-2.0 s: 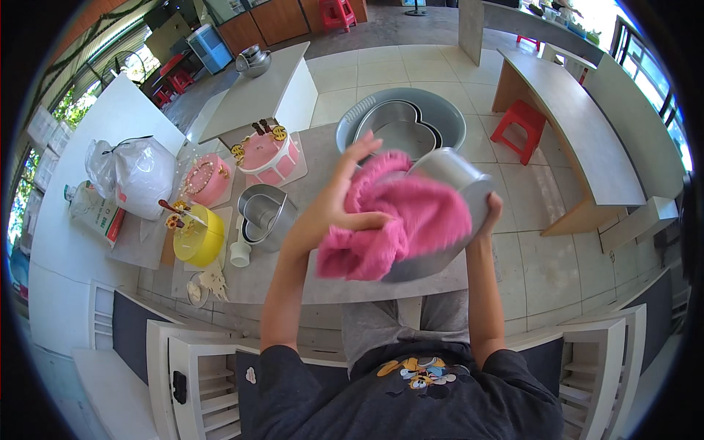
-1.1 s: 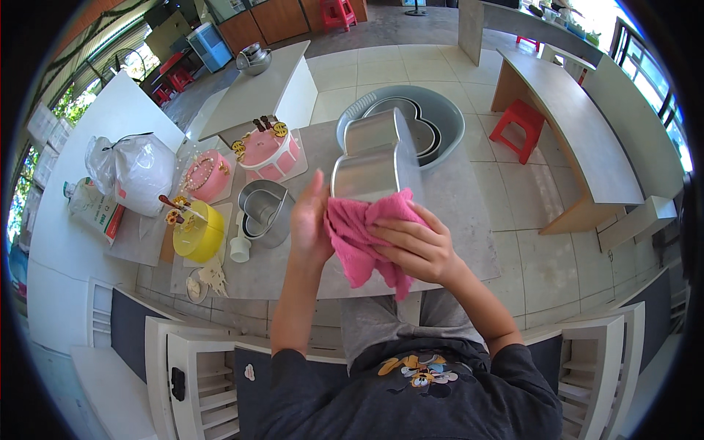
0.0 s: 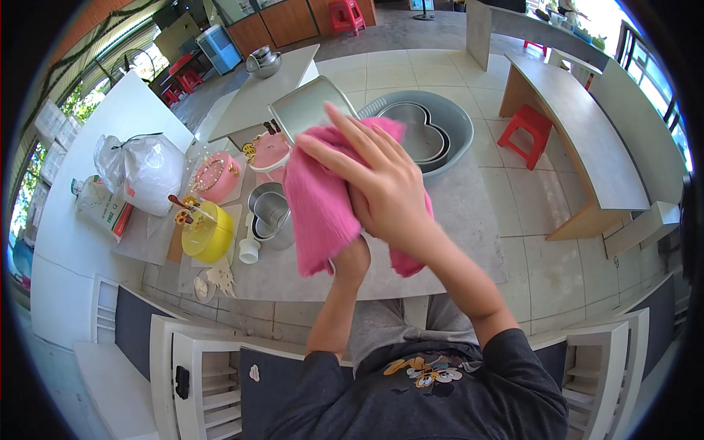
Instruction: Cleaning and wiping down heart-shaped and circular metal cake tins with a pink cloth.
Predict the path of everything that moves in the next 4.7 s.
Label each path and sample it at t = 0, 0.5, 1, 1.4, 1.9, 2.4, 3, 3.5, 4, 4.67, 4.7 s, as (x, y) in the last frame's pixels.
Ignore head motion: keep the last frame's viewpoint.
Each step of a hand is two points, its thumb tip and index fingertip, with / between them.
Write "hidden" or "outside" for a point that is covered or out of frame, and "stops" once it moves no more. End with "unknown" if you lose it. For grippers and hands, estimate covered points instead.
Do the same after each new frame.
pink cloth: (328, 192) (377, 183) (434, 121) (437, 170) (417, 102) (377, 187) (352, 191) (361, 135) (370, 115) (352, 126) (350, 129)
large heart-shaped metal tin: (319, 126) (342, 135) (337, 180) (342, 168) (364, 202) (399, 207) (372, 165) (363, 207) (358, 209) (371, 224) (372, 222)
left hand: (326, 207)/(317, 183) (339, 208)/(321, 182) (308, 243)/(299, 218) (310, 238)/(276, 226) (296, 245)/(322, 245) (312, 218)/(343, 229) (337, 226)/(337, 227) (344, 217)/(343, 229) (348, 221)/(344, 250) (285, 217)/(303, 197) (285, 217)/(303, 197)
right hand: (345, 173)/(325, 152) (403, 161)/(410, 139) (432, 134)/(410, 127) (438, 157)/(425, 140) (426, 127)/(417, 141) (385, 233)/(381, 200) (376, 231)/(366, 209) (363, 157)/(363, 116) (339, 142)/(351, 129) (390, 139)/(369, 126) (380, 144)/(358, 134)

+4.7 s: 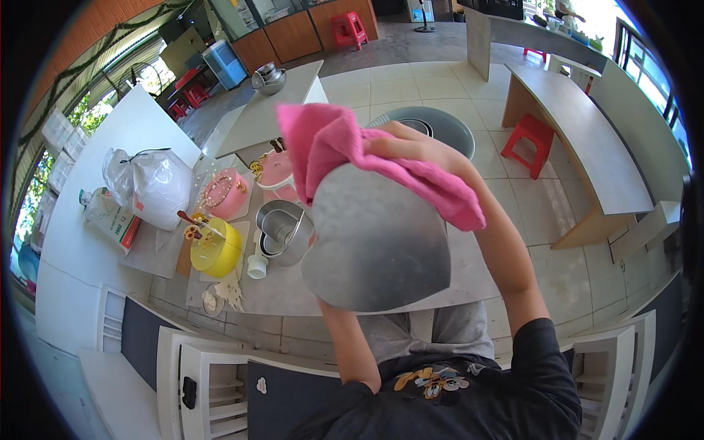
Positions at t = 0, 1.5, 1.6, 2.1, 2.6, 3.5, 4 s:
pink cloth: (352, 152) (354, 240) (347, 232) (369, 217) (374, 227) (392, 226) (427, 199)
large heart-shaped metal tin: (376, 240) (373, 188) (369, 183) (294, 192) (297, 200) (309, 185) (336, 194)
left hand: (291, 236)/(309, 216) (324, 237)/(340, 222) (322, 250)/(331, 233) (280, 234)/(294, 217) (302, 242)/(335, 255) (273, 231)/(287, 208) (288, 244)/(304, 215)
right hand: (381, 167)/(359, 157) (360, 231)/(358, 228) (369, 231)/(368, 227) (349, 260)/(346, 222) (362, 243)/(356, 209) (357, 251)/(361, 209) (387, 201)/(390, 159)

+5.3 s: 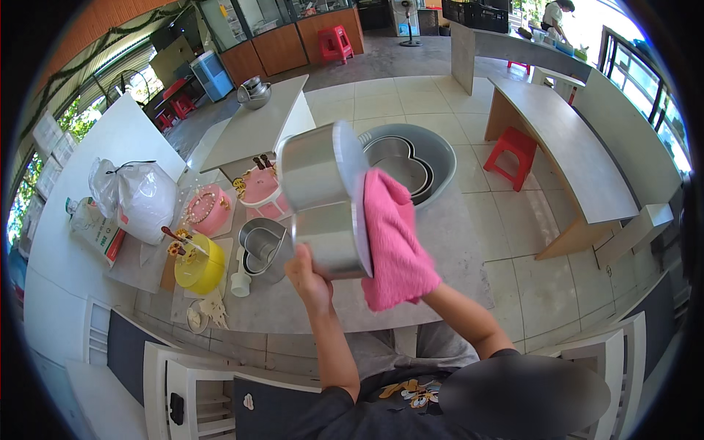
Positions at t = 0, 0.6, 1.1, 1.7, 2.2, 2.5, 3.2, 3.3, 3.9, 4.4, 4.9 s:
pink cloth: (394, 242) (364, 231) (419, 215) (423, 176) (384, 261) (385, 207) (415, 205) (402, 206) (407, 181) (372, 269) (404, 248)
large heart-shaped metal tin: (324, 202) (343, 218) (380, 243) (370, 230) (292, 185) (292, 196) (352, 214) (322, 207) (299, 213) (265, 195) (316, 202)
left hand: (292, 246)/(318, 242) (321, 244)/(332, 274) (374, 253)/(366, 278) (348, 270)/(353, 293) (280, 240)/(307, 234) (330, 245)/(331, 261) (317, 280)/(328, 299) (297, 293)/(322, 279) (247, 288)/(260, 250) (295, 258)/(308, 269) (388, 273)/(374, 277)
right hand: (357, 250)/(359, 213) (369, 268)/(371, 235) (388, 220)/(389, 186) (395, 167)/(395, 138) (360, 247)/(352, 220) (375, 191)/(368, 172) (377, 158)/(379, 138) (373, 189)/(377, 164) (372, 174)/(380, 149) (346, 267)/(355, 229) (392, 248)/(397, 212)

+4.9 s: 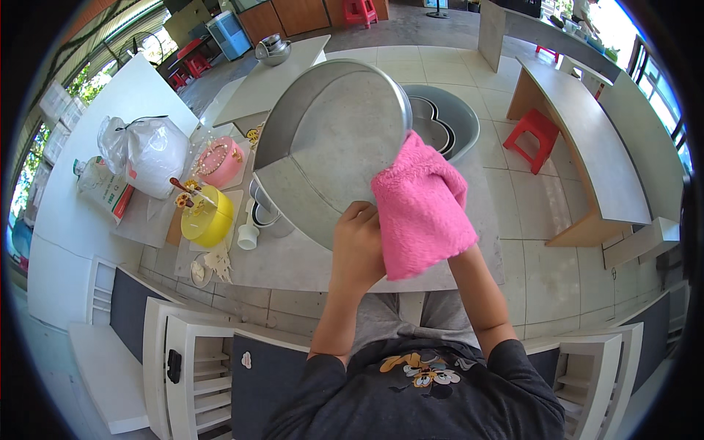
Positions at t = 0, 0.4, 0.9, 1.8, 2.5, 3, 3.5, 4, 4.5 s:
pink cloth: (421, 207) (426, 187) (498, 118) (446, 107) (420, 245) (439, 246) (445, 245) (445, 252) (434, 245)
large heart-shaped metal tin: (332, 152) (344, 183) (430, 76) (409, 116) stops
medium heart-shaped metal tin: (271, 222) (271, 222) (271, 222) (271, 222) (271, 222) (347, 242) (363, 238) stops
small heart-shaped metal tin: (260, 192) (260, 192) (260, 192) (260, 192) (274, 192) (347, 225) (279, 211) (284, 216) (284, 216)
left hand: (404, 229)/(390, 232) (410, 246)/(404, 228) (349, 220)/(332, 202) (358, 256)/(353, 244) (261, 188)/(258, 177) (327, 206)/(331, 199) (260, 213)/(258, 213) (297, 221)/(286, 227) (345, 234)/(331, 220)
right hand: (409, 206)/(417, 168) (396, 178)/(399, 156) (473, 129)/(467, 115) (438, 109)/(439, 99) (415, 221)/(427, 201) (427, 241)/(437, 223) (432, 265)/(438, 248) (469, 325)/(463, 301) (438, 241)/(440, 221)

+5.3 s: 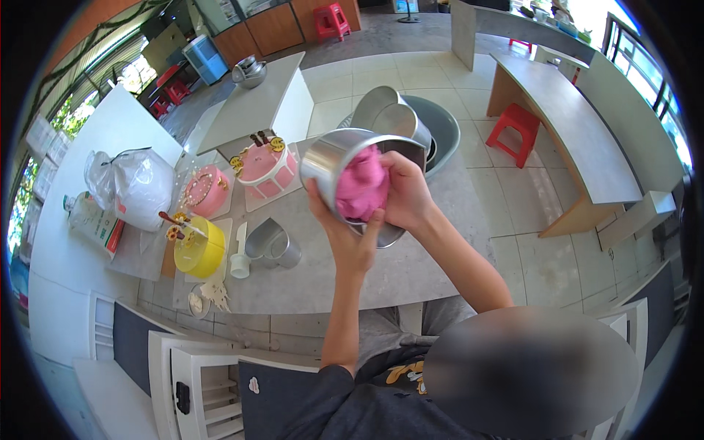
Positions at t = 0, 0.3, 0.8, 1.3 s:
pink cloth: (361, 184) (378, 184) (358, 189) (343, 182)
medium heart-shaped metal tin: (361, 185) (378, 179) (397, 194) (390, 186)
left hand: (379, 208)/(311, 181) (381, 213)/(312, 192) (364, 219)/(329, 190) (356, 217)/(320, 191)
right hand: (375, 155)/(347, 153) (402, 167)/(397, 160) (353, 198)/(343, 172) (349, 187)/(339, 164)

